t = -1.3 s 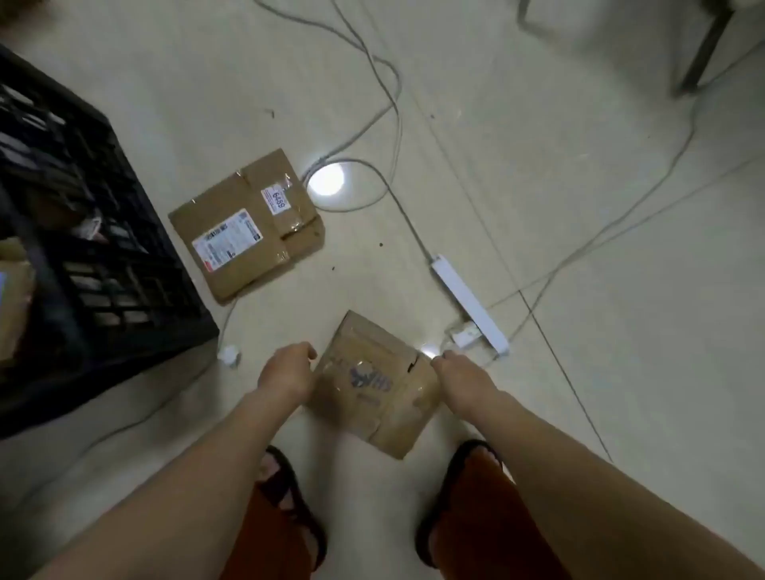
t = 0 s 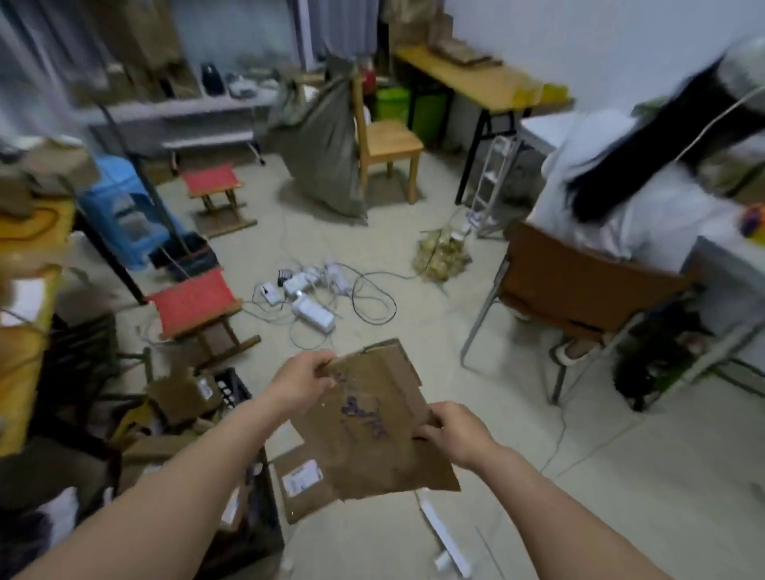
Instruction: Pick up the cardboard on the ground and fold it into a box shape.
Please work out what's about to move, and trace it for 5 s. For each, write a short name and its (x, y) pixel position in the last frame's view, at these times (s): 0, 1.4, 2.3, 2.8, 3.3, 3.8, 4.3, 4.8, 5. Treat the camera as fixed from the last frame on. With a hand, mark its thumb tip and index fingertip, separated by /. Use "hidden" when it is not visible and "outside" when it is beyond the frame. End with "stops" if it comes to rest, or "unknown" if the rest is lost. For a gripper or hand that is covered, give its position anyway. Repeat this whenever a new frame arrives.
small brown cardboard box with blue print: (373, 419) (383, 151) (388, 89) (431, 48) (449, 57) (441, 41) (461, 31) (476, 32) (482, 32)
left hand: (333, 380)/(339, 374) (381, 103)/(395, 129) (383, 79)/(396, 71) (437, 22)/(436, 32) (446, 39)/(427, 37) (437, 37)/(440, 41) (459, 32)/(467, 27) (479, 23)/(481, 26) (488, 22)/(489, 27)
right hand: (412, 430)/(418, 433) (366, 127)/(382, 125) (383, 79)/(387, 72) (426, 51)/(430, 38) (461, 59)/(456, 58) (451, 34)/(448, 31) (459, 19)/(465, 28) (477, 26)/(477, 27) (482, 26)/(483, 27)

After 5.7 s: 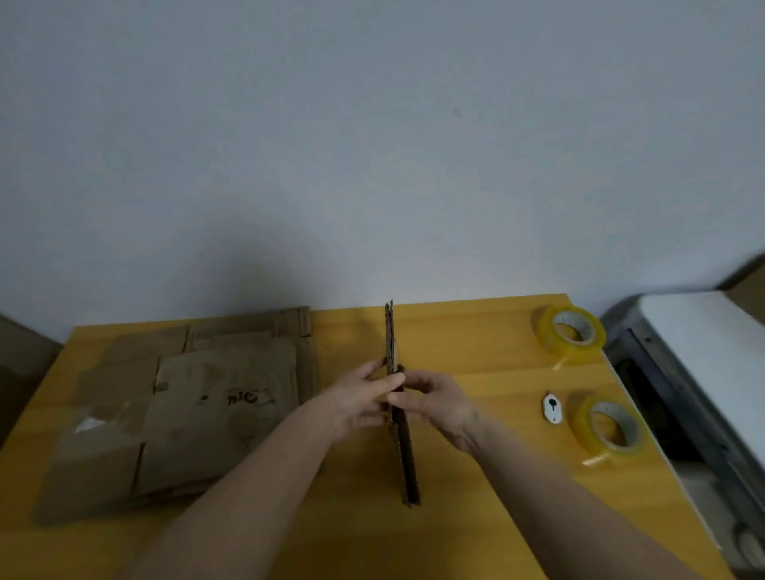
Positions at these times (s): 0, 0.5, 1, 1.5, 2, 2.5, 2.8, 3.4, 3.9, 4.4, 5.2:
small brown cardboard box with blue print: (399, 404) (394, 387) (407, 400) (399, 398) (404, 438) (420, 529) (419, 527) (423, 497) (426, 472) (428, 478) (441, 495)
left hand: (408, 377)/(389, 359) (359, 377)/(356, 352) (354, 414)/(347, 380) (360, 412)/(385, 394) (359, 420)/(377, 412) (402, 553)/(394, 501) (401, 486)/(389, 451) (414, 487)/(395, 439) (404, 454)/(378, 403) (414, 462)/(377, 402) (461, 512)/(424, 431)
right hand: (386, 399)/(387, 385) (421, 411)/(408, 398) (451, 396)/(447, 391) (433, 373)/(434, 384) (445, 387)/(453, 388) (479, 472)/(501, 438) (443, 538)/(440, 488) (446, 484)/(438, 447) (431, 454)/(452, 403) (419, 479)/(427, 405) (446, 462)/(433, 441)

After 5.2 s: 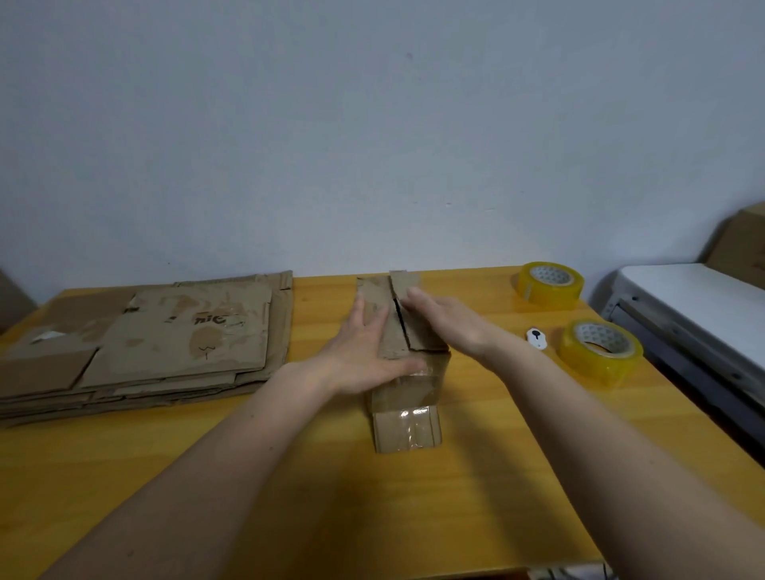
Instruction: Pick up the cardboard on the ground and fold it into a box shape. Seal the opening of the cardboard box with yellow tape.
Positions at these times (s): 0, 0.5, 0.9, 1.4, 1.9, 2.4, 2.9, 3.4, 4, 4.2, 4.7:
small brown cardboard box with blue print: (404, 356) (393, 365) (384, 366) (407, 356) (410, 360) (418, 387) (424, 387) (416, 386) (382, 391) (383, 395) (386, 399)
yellow tape roll: (600, 350) (600, 350) (600, 350) (600, 350) (600, 350) (600, 350) (600, 350) (597, 353) (462, 312) (437, 320) (413, 327)
left hand: (424, 362)/(387, 301) (384, 310)/(376, 280) (362, 290)/(343, 305) (344, 333)/(362, 366) (349, 367)/(366, 380) (410, 346)/(390, 307) (493, 398)/(442, 308) (486, 394)/(457, 322) (449, 410)/(417, 326) (446, 390)/(388, 300) (383, 335)/(379, 343)
right hand: (402, 295)/(394, 302) (391, 368)/(394, 314) (409, 323)/(419, 306) (444, 305)/(438, 301) (435, 308)/(433, 299) (432, 340)/(432, 326) (479, 326)/(489, 311) (581, 362)/(586, 347) (452, 271)/(457, 289) (411, 280)/(424, 291) (421, 280)/(416, 291)

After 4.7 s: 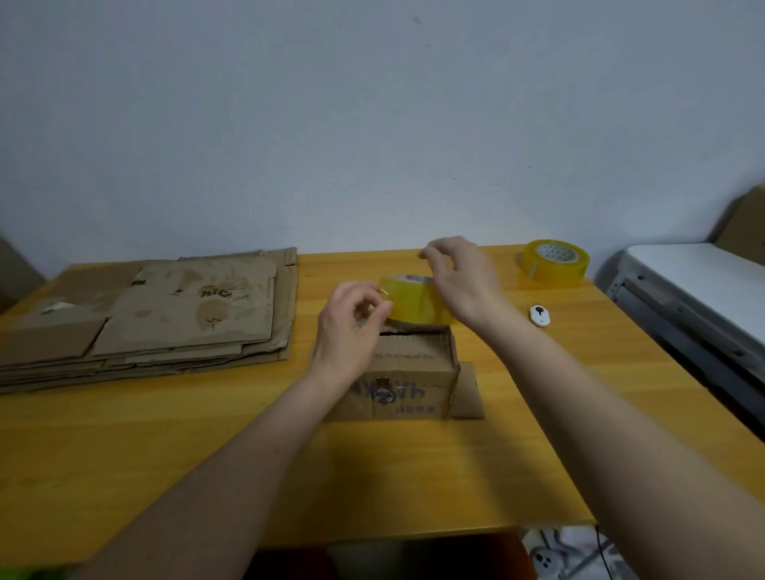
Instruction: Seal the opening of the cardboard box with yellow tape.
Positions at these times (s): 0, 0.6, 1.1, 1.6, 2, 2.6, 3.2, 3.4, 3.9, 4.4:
small brown cardboard box with blue print: (392, 373) (392, 373) (392, 373) (392, 373) (392, 373) (386, 371) (397, 364) (398, 364) (401, 363) (404, 362)
yellow tape roll: (417, 299) (395, 269) (402, 274) (376, 292) (366, 301) (360, 303) (398, 297) (410, 294) (421, 293) (451, 288)
left hand: (387, 305)/(383, 313) (345, 283)/(348, 291) (351, 283)/(354, 298) (301, 314)/(308, 317) (291, 330)/(301, 334) (354, 357)/(323, 289) (376, 383)/(348, 296) (375, 388)/(346, 295) (398, 392)/(365, 292) (427, 394)/(388, 294)
right hand: (426, 251)/(420, 263) (399, 268)/(443, 230) (424, 285)/(442, 251) (405, 272)/(412, 271) (393, 285)/(403, 256) (391, 292)/(394, 252) (436, 283)/(419, 236) (432, 292)/(439, 267) (450, 285)/(443, 262) (464, 291)/(467, 281)

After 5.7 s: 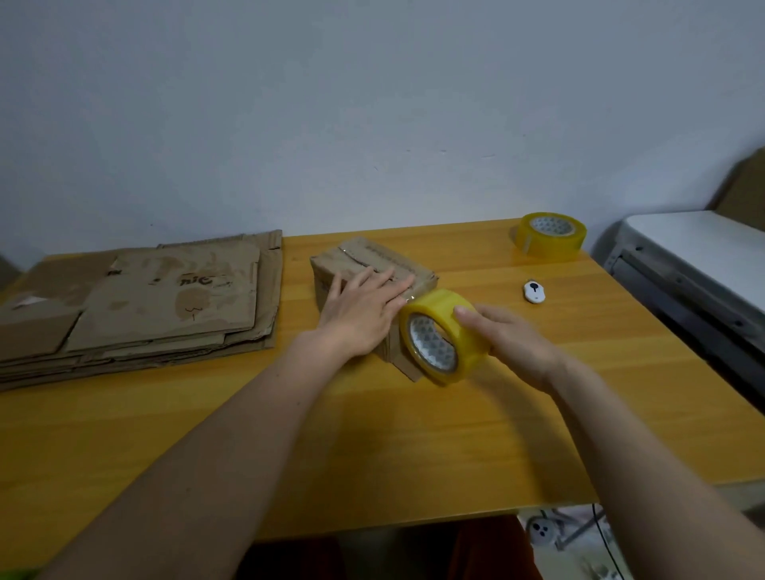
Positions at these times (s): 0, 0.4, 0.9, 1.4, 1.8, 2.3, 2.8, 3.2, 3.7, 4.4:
small brown cardboard box with blue print: (373, 293) (385, 290) (391, 281) (401, 262) stops
yellow tape roll: (443, 336) (443, 369) (437, 362) (433, 349) (435, 351) (431, 348) (434, 349) (431, 347) (431, 348) (413, 340)
small white box cutter: (534, 292) (534, 292) (526, 288) (478, 279) (445, 252) (430, 267) (427, 285) (477, 306) (483, 335) (483, 335)
left hand: (404, 293)/(413, 273) (414, 283)/(407, 268) (433, 311)/(409, 265) (430, 301)/(417, 256) (434, 305)/(421, 258) (419, 302)/(401, 299) (409, 300)/(377, 282) (403, 300)/(372, 277) (404, 300)/(373, 277) (379, 297)/(376, 294)
right hand: (451, 307)/(438, 316) (422, 320)/(427, 351) (514, 290)/(528, 282) (477, 283)/(486, 272) (437, 261)/(438, 243) (429, 274)/(416, 264) (430, 288)/(419, 278) (472, 310)/(474, 297) (406, 277)/(405, 253) (398, 285)/(410, 261)

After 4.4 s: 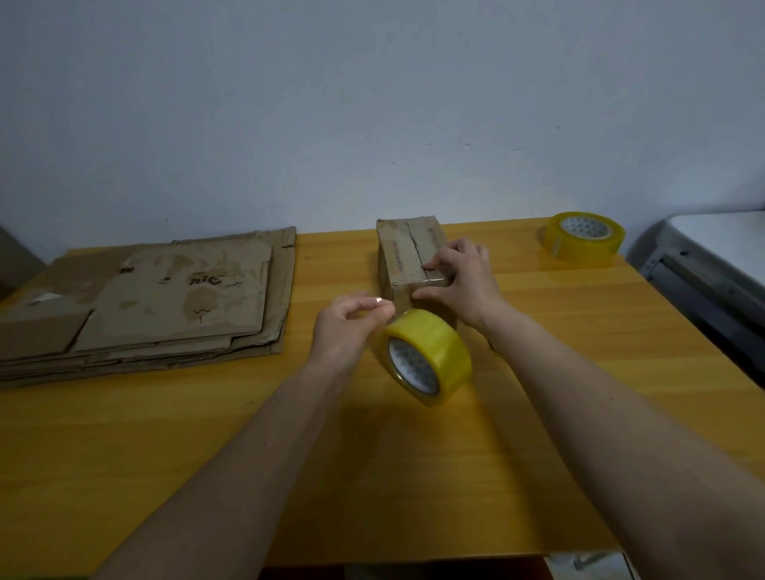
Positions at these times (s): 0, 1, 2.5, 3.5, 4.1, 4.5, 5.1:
small brown cardboard box with blue print: (414, 273) (414, 301) (409, 308) (406, 309) stops
yellow tape roll: (427, 355) (339, 291) (332, 286) (333, 290) (332, 348) (361, 375) (390, 294)
left hand: (391, 307)/(388, 303) (411, 292)/(365, 264) (414, 286)/(343, 241) (385, 268)/(335, 246) (321, 289)/(309, 280) (348, 323)/(303, 248) (317, 251)/(306, 262)
right hand: (412, 293)/(426, 266) (433, 315)/(418, 278) (394, 257)/(387, 243) (409, 319)/(396, 276) (323, 294)/(322, 256) (323, 311)/(339, 307) (391, 378)/(395, 313)

